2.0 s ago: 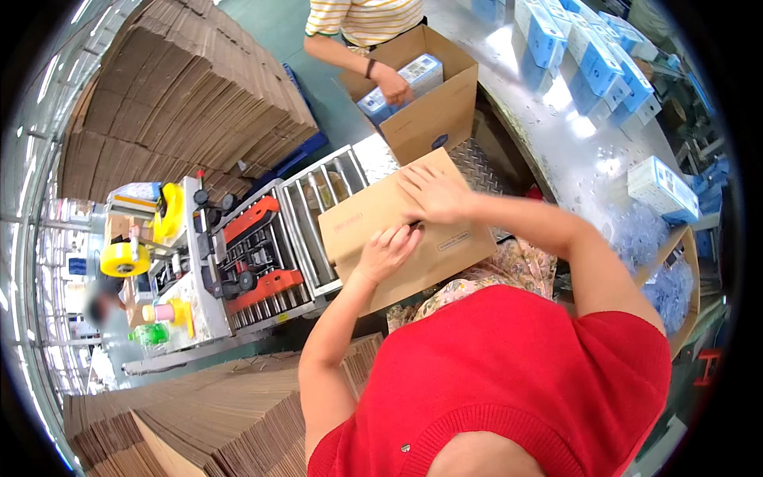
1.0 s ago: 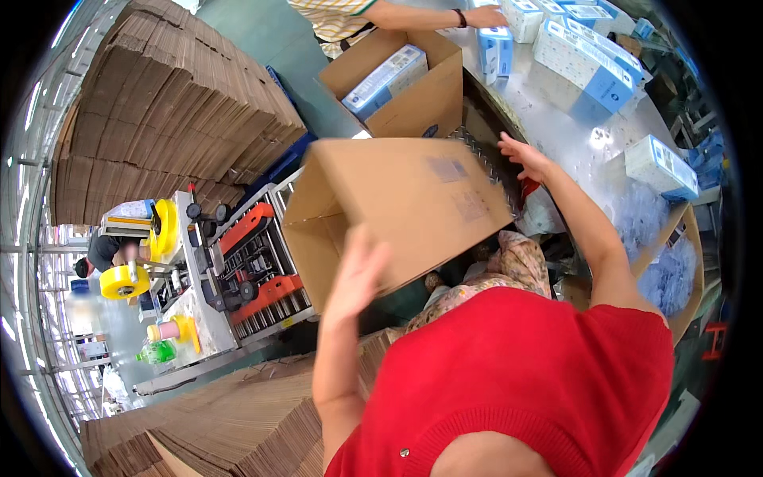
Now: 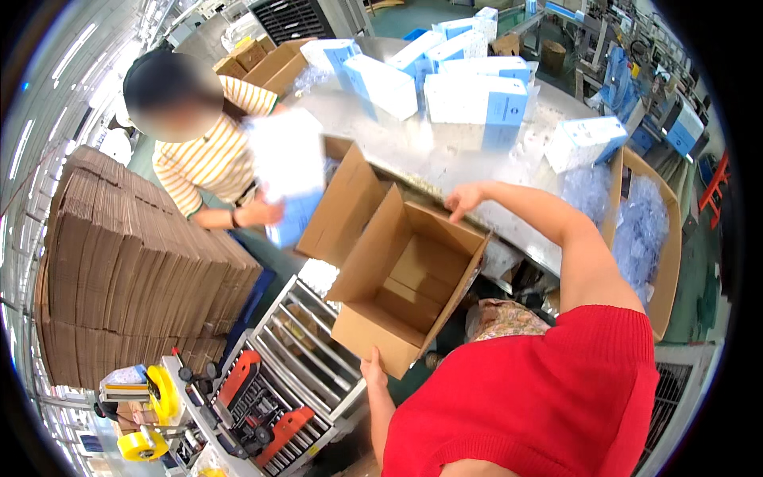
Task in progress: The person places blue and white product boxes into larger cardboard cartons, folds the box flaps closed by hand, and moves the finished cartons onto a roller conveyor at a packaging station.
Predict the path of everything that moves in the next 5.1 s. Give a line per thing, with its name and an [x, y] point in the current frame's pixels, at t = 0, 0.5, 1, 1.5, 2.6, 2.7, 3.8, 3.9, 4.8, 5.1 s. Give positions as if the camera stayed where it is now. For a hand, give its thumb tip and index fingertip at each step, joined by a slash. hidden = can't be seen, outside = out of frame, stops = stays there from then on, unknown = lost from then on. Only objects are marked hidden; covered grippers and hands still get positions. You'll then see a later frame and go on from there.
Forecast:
brown cardboard carton: [408, 280] [419, 292] stops
blue and white product box: [475, 100] [470, 83] [473, 124] [387, 216] [455, 311] [455, 311] [455, 311] [455, 311] hidden hidden
blue and white product box: [486, 70] [486, 70] [483, 81] [453, 103] [426, 285] [425, 282] [435, 239] [435, 239] hidden hidden
blue and white product box: [381, 86] [381, 86] [381, 86] [381, 86] [381, 86] [367, 89] [434, 156] [433, 157] [474, 306] [465, 316]
blue and white product box: [414, 55] [414, 55] [414, 55] [414, 55] [414, 55] [414, 55] [449, 99] [446, 103] [395, 276] [409, 281]
left hand: [377, 348]/[374, 347] [389, 248]/[354, 227] [481, 172]/[473, 153] [403, 272]/[366, 257] [442, 296]/[430, 286] [441, 284]/[428, 275] [436, 158]/[433, 137] [434, 157]/[431, 137] [443, 282]/[428, 279] [453, 297]/[441, 297]
right hand: [451, 223]/[449, 206] [476, 125]/[461, 99] [498, 92]/[484, 65] [480, 101]/[470, 82] [385, 175]/[386, 167] [377, 132]/[378, 116] [443, 105]/[422, 83] [442, 111]/[420, 87] [442, 249]/[408, 231] [419, 290]/[396, 286]

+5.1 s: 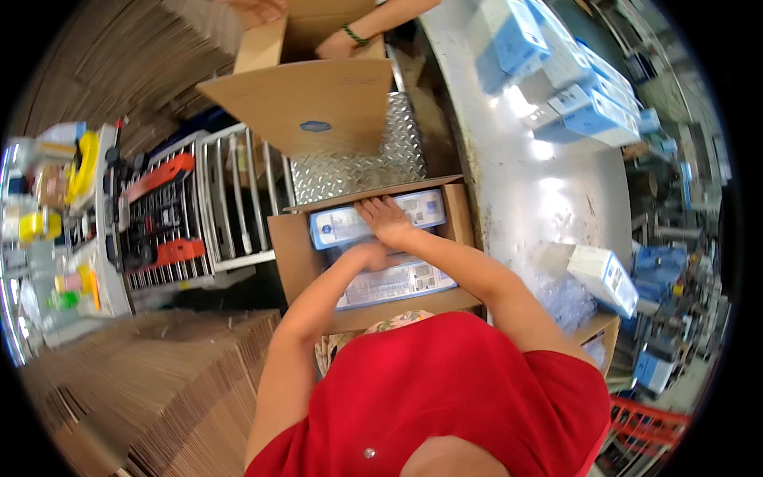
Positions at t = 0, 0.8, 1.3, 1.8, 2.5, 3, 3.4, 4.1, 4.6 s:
blue and white product box: [377, 218] [365, 212] [377, 210] [389, 211] [406, 206] [406, 206] [406, 206] hidden hidden
blue and white product box: hidden [604, 126] [604, 126] [604, 126] [611, 131] [556, 156] [583, 186] [543, 152] [384, 217]
blue and white product box: hidden [521, 44] [521, 44] [521, 44] [521, 44] [553, 78] [488, 105] [396, 217] [387, 248]
left hand: [399, 261]/[389, 248] [339, 241]/[327, 225] [361, 220]/[357, 212] [363, 226]/[359, 211] [418, 217]/[413, 195] [519, 106]/[517, 68] [477, 126]/[493, 80] [381, 236]/[374, 190] [354, 272]/[343, 255]
right hand: [377, 229]/[361, 208] [483, 235]/[482, 230] [548, 249]/[548, 246] [518, 240]/[518, 235] [590, 129]/[593, 110] [531, 189]/[525, 146] [565, 205]/[571, 169] [556, 195]/[575, 156] [397, 218]/[381, 192]

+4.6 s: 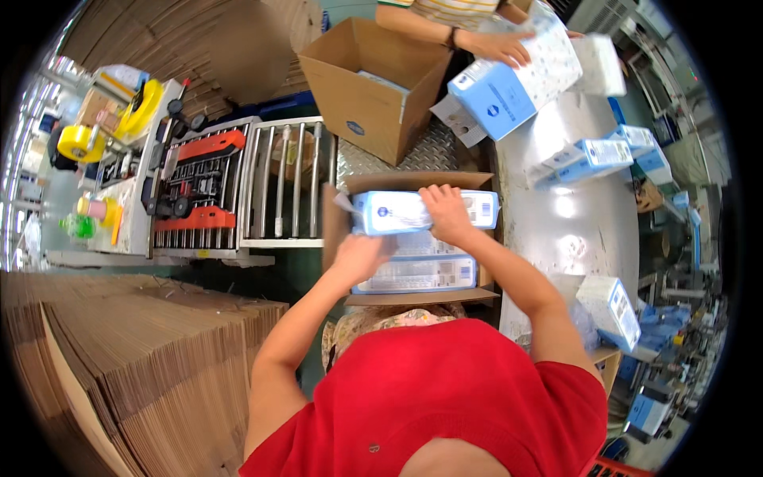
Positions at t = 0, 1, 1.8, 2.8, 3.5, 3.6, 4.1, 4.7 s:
brown cardboard carton: [411, 241] [388, 221] [371, 227] [230, 161] [161, 189] [161, 189] [161, 189] hidden
brown cardboard carton: hidden hidden hidden hidden [58, 403] [58, 403] [80, 430] [179, 216]
blue and white product box: [423, 210] [388, 190] hidden hidden hidden hidden hidden hidden
blue and white product box: [417, 244] [394, 223] hidden hidden hidden hidden hidden hidden
left hand: [382, 260]/[376, 242] [354, 288]/[345, 248] [338, 231]/[304, 216] [235, 146]/[218, 135] [97, 329]/[89, 339] [91, 375]/[84, 393] [100, 389]/[99, 413] unknown
right hand: [431, 219]/[423, 190] [465, 201]/[474, 199] [429, 209]/[432, 196] [277, 140]/[293, 123] [307, 163]/[308, 165] [326, 162]/[327, 164] [329, 157]/[326, 154] [380, 118]/[407, 93]

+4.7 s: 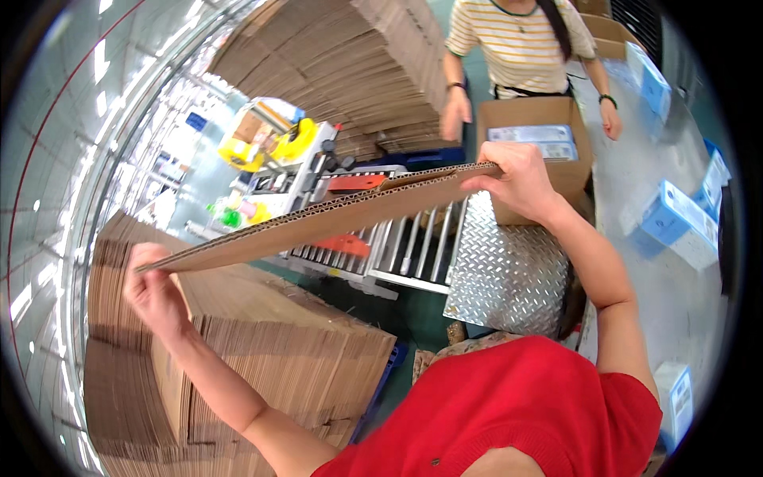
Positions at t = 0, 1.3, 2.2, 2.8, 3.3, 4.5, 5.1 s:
brown cardboard carton: [322, 221] [447, 236] [460, 268] [502, 254] [480, 263] [498, 301] [498, 301]
blue and white product box: hidden [665, 222] [665, 222] [665, 222] [665, 222] [661, 226] [647, 235]
blue and white product box: hidden hidden hidden hidden hidden [716, 243] [706, 256]
left hand: [168, 267]/[170, 263] [402, 239]/[395, 228] [457, 277]/[464, 267] [417, 293]/[421, 287] [467, 289]/[457, 250] [578, 241]/[592, 197] [631, 255]/[641, 231]
right hand: [469, 183]/[488, 164] [496, 252]/[516, 261] [493, 258]/[502, 229] [605, 252]/[602, 255] [533, 255]/[557, 232] [628, 238]/[633, 207] [695, 268]/[708, 239]

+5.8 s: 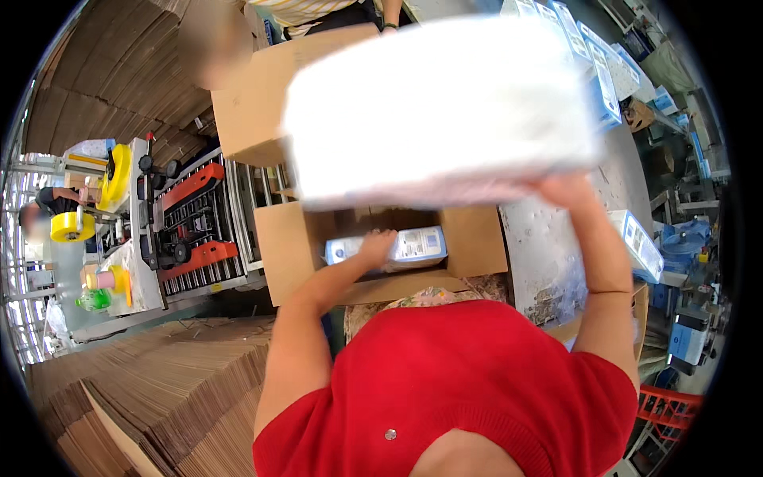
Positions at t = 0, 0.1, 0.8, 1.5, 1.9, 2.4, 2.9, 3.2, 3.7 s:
blue and white product box: [387, 248] [427, 255] [411, 255] [411, 255] [411, 255] [411, 255] hidden hidden hidden
blue and white product box: [441, 113] [345, 223] [403, 218] [400, 217] [398, 217] [398, 217] [398, 217] hidden hidden
blue and white product box: hidden hidden [606, 101] [565, 166] [563, 163] [583, 116] [423, 264] stops
blue and white product box: hidden hidden hidden [613, 70] [604, 74] [582, 40] [504, 83] [376, 224] [394, 207]
left hand: [386, 260]/[392, 235] [396, 263]/[400, 236] [420, 239]/[418, 221] [562, 174]/[582, 145] [559, 172]/[577, 156] [535, 147]/[535, 88] [428, 238]/[420, 218] [427, 238]/[416, 230] [386, 243]/[379, 223]
right hand: [493, 176]/[502, 119] [410, 221]/[400, 188] [551, 103]/[561, 95] [593, 189]/[582, 153] [595, 95]/[613, 90] [601, 171]/[603, 138] [548, 138]/[552, 84] [436, 219]/[411, 194] [426, 231]/[407, 216]

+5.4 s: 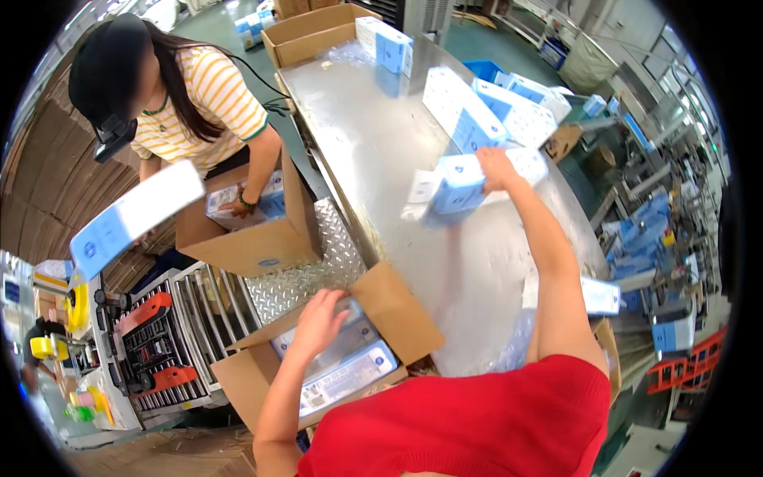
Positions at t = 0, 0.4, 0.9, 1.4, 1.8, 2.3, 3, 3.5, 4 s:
brown cardboard carton: [328, 352] [328, 352] [328, 352] [328, 352] [328, 352] [331, 354] [324, 354] [324, 345] [221, 336]
blue and white product box: [489, 176] [418, 227] [362, 180] [315, 350] [330, 359] [320, 358] [320, 358] hidden hidden
blue and white product box: [463, 110] [453, 109] [468, 206] [397, 224] [311, 337] [301, 338] [301, 338] hidden hidden
left hand: [342, 318]/[336, 296] [424, 246]/[431, 209] [370, 201]/[345, 164] [334, 358]/[316, 332] [341, 377]/[324, 355] [304, 400]/[274, 373] [304, 371]/[262, 358] [286, 353]/[255, 339] [187, 329]/[171, 305]
right hand: [479, 191]/[473, 158] [454, 136]/[473, 112] [512, 224]/[498, 181] [431, 233]/[424, 193] [324, 334]/[297, 322] [378, 291]/[373, 273] [323, 299]/[316, 280] [367, 312]/[374, 288] [254, 317]/[267, 298]

